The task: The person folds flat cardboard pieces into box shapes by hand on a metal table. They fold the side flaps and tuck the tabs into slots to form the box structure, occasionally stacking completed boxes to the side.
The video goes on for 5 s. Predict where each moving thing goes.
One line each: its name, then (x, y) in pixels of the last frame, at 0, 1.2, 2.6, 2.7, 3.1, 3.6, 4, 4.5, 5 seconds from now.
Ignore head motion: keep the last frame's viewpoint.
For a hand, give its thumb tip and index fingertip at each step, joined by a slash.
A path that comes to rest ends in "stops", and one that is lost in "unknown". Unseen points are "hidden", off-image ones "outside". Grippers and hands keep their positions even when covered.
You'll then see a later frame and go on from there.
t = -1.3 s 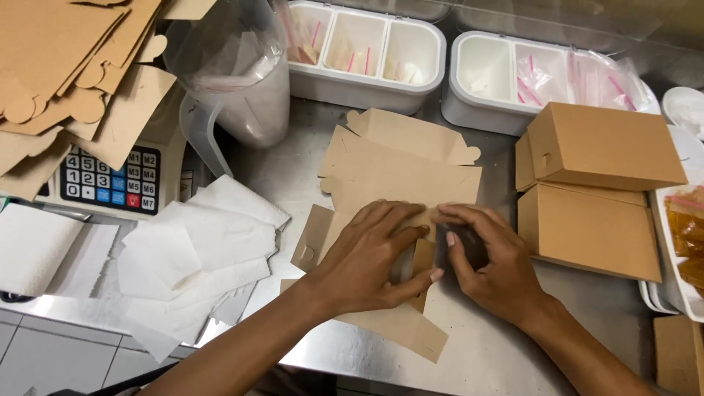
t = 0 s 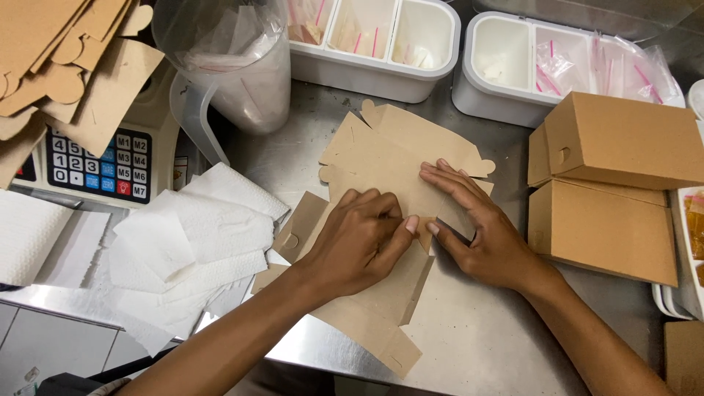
flat die-cut cardboard box blank: (380, 225) (380, 229) (383, 232) (383, 231) (378, 234) (389, 244) (408, 249) (413, 269) (413, 270)
left hand: (416, 223)/(396, 251) (415, 216)/(403, 250) (417, 215)/(403, 249) (410, 212)/(400, 240) (332, 171)/(330, 151) (343, 186)/(340, 187) (367, 235)/(374, 237) (372, 254)/(380, 238) (375, 253)/(382, 226)
right hand: (430, 226)/(418, 175) (431, 226)/(422, 174) (433, 223)/(421, 178) (435, 220)/(421, 179) (446, 217)/(418, 194) (463, 213)/(444, 222) (472, 226)/(451, 244) (444, 237)/(409, 235) (432, 212)/(393, 228)

